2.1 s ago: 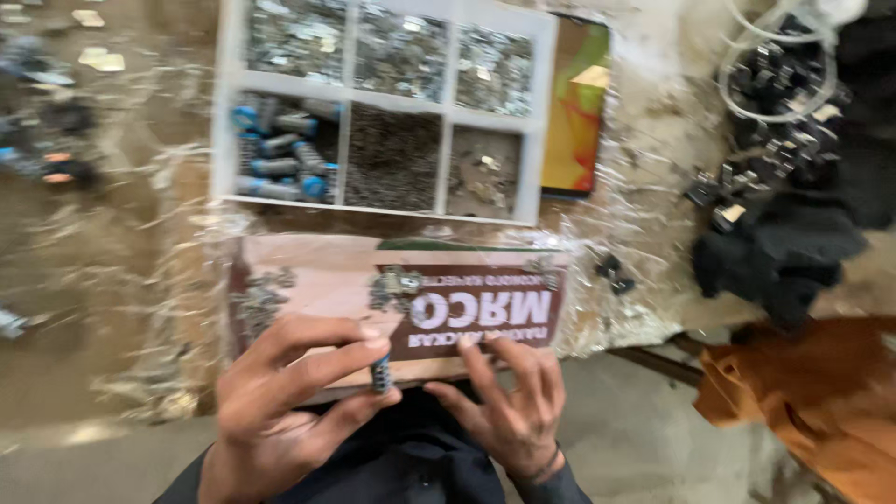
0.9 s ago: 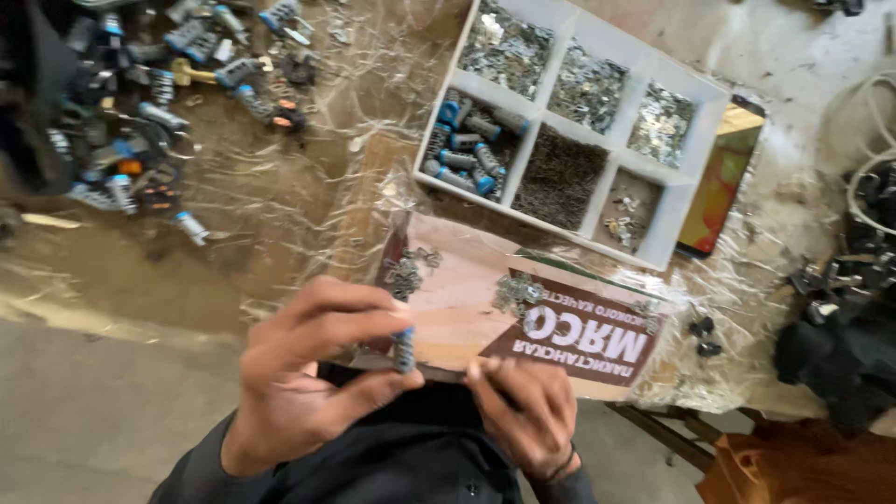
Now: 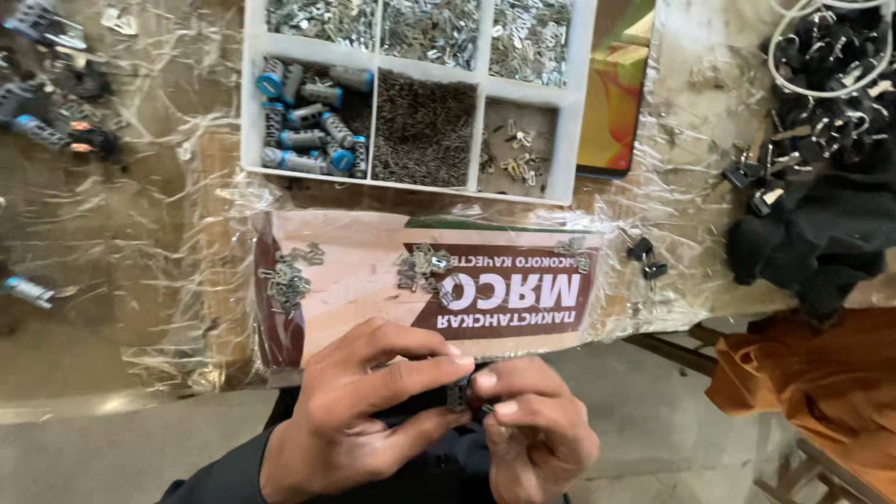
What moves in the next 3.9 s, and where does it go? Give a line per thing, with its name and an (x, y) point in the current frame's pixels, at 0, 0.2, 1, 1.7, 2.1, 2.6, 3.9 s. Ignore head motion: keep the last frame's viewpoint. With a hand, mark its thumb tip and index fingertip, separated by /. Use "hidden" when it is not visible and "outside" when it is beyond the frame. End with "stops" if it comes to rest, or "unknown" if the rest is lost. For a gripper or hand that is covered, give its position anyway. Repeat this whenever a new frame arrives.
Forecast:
grey lock cylinder with blue cap: (458, 392) (460, 399) (449, 389) (456, 385) (476, 383) (482, 386) (497, 372)
left hand: (454, 413)/(462, 363) (453, 418)/(467, 368) (445, 411)/(452, 360) (453, 409)/(458, 358) (466, 412)/(479, 352) (469, 405)/(480, 358) (487, 400)/(496, 347)
right hand: (487, 411)/(503, 403) (469, 397)/(487, 387) (472, 360)/(488, 341) (474, 386)/(492, 382) (487, 374)/(500, 362) (492, 387)/(502, 372) (509, 391)/(528, 383)

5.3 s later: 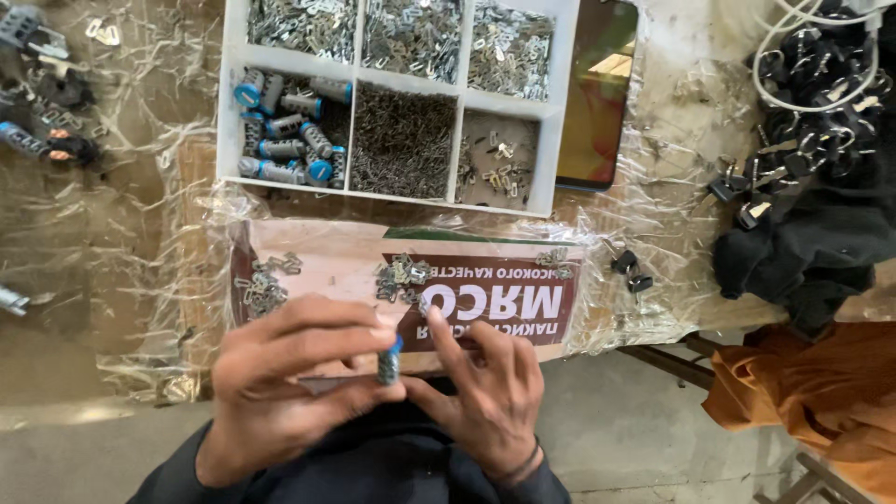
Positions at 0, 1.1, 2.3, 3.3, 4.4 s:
grey lock cylinder with blue cap: (389, 361) (461, 394) (379, 386) (436, 404) (414, 379)
left hand: (387, 385)/(379, 333) (444, 417)/(460, 367) (377, 410)/(365, 356) (424, 416)/(432, 376) (412, 404)/(408, 355)
right hand: (410, 376)/(442, 324) (481, 391)/(486, 391) (407, 416)/(417, 409) (450, 408)/(463, 384) (443, 373)/(467, 338)

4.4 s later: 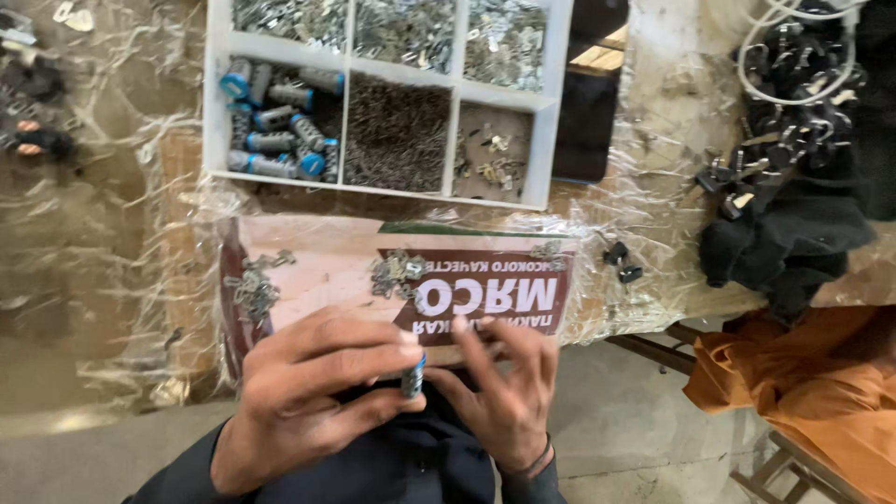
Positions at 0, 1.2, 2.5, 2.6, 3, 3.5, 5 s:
grey lock cylinder with blue cap: (413, 375) (448, 397) (425, 386) (442, 397) (458, 396) (467, 397) (459, 334)
black-headed keys on a ring: (622, 263) (622, 263) (622, 263) (622, 263) (622, 263) (622, 263) (508, 340)
left hand: (410, 400)/(407, 351) (434, 416)/(447, 372) (423, 410)/(424, 359) (434, 418)/(442, 372) (449, 422)/(457, 366) (454, 420)/(466, 367) (449, 335)/(457, 319)
right hand: (438, 368)/(462, 332) (455, 406)/(470, 382) (450, 415)/(457, 402) (462, 399)/(479, 397) (467, 410)/(499, 414) (469, 402)/(484, 401) (501, 340)/(514, 325)

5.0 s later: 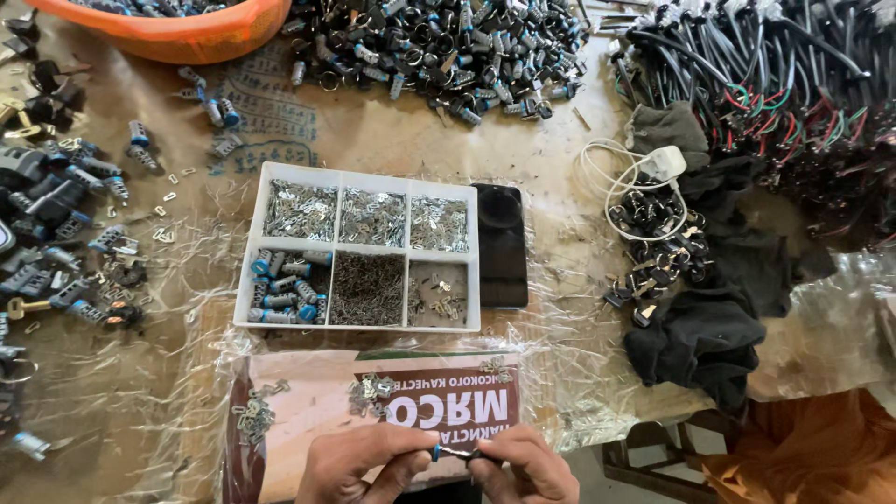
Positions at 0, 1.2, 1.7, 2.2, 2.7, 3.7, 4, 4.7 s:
grey lock cylinder with blue cap: (431, 452) (419, 464) (423, 458) (443, 456) (469, 353) hidden hidden hidden
black-headed keys on a ring: (479, 456) (467, 464) (448, 454) (474, 442) (484, 370) hidden hidden hidden
left hand: (423, 455)/(428, 437) (409, 468)/(412, 446) (418, 472)/(405, 442) (359, 461)/(339, 430) (313, 379)/(315, 349) (324, 408)/(336, 369) (365, 438)/(370, 403) (431, 463)/(442, 433)
right hand: (478, 462)/(487, 445) (467, 476)/(477, 455) (443, 467)/(451, 444) (473, 425)/(476, 417) (502, 379)/(489, 342) (602, 201)/(607, 198) (615, 218)/(628, 222) (631, 225)/(644, 213)

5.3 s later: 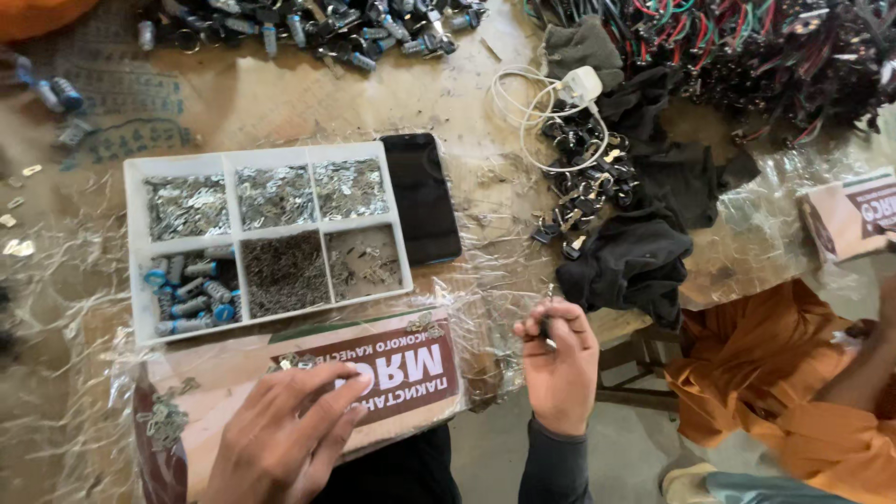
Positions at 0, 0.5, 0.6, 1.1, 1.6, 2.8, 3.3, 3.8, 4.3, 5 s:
black-headed keys on a ring: (545, 330) (514, 318) (512, 317) (497, 303) stops
grey lock cylinder with blue cap: hidden hidden hidden hidden (211, 276) (275, 288) (276, 296) (282, 304) (278, 286) (281, 295)
left hand: (352, 414)/(360, 378) (298, 400)/(283, 351) (315, 400)/(301, 353) (171, 295)/(187, 268) (217, 286)/(205, 264) (295, 308)/(266, 263) (295, 311)/(264, 269) (297, 313)/(275, 274) (292, 312)/(258, 270) (282, 308)/(268, 266)
right hand: (549, 323)/(542, 307) (491, 302)/(488, 289) (492, 300)/(486, 285) (467, 361)/(464, 352) (329, 406)/(334, 394) (309, 256)/(305, 241) (325, 290)/(319, 283) (324, 295)/(325, 286) (308, 256)/(307, 241) (323, 296)/(307, 282)

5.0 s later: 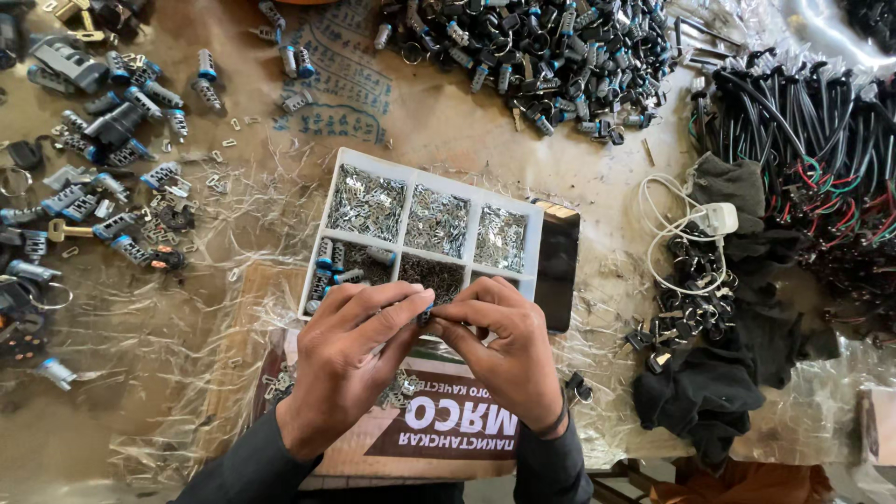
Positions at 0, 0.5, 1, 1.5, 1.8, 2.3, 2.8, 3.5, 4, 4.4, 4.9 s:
left hand: (412, 326)/(426, 291) (412, 341)/(436, 301) (414, 325)/(412, 285) (414, 328)/(410, 285) (416, 326)/(412, 282) (415, 326)/(409, 285) (416, 329)/(412, 286) (414, 329)/(409, 286) (415, 325)/(408, 285) (414, 328)/(411, 287) (415, 334)/(430, 300)
right hand: (443, 326)/(437, 309) (441, 327)/(443, 314) (431, 283)/(435, 274) (443, 290)/(444, 277) (451, 286)/(457, 280) (434, 285)/(438, 277) (427, 291)/(427, 279) (424, 289)/(424, 278) (439, 314)/(438, 313) (441, 321)/(438, 308) (443, 333)/(442, 322)

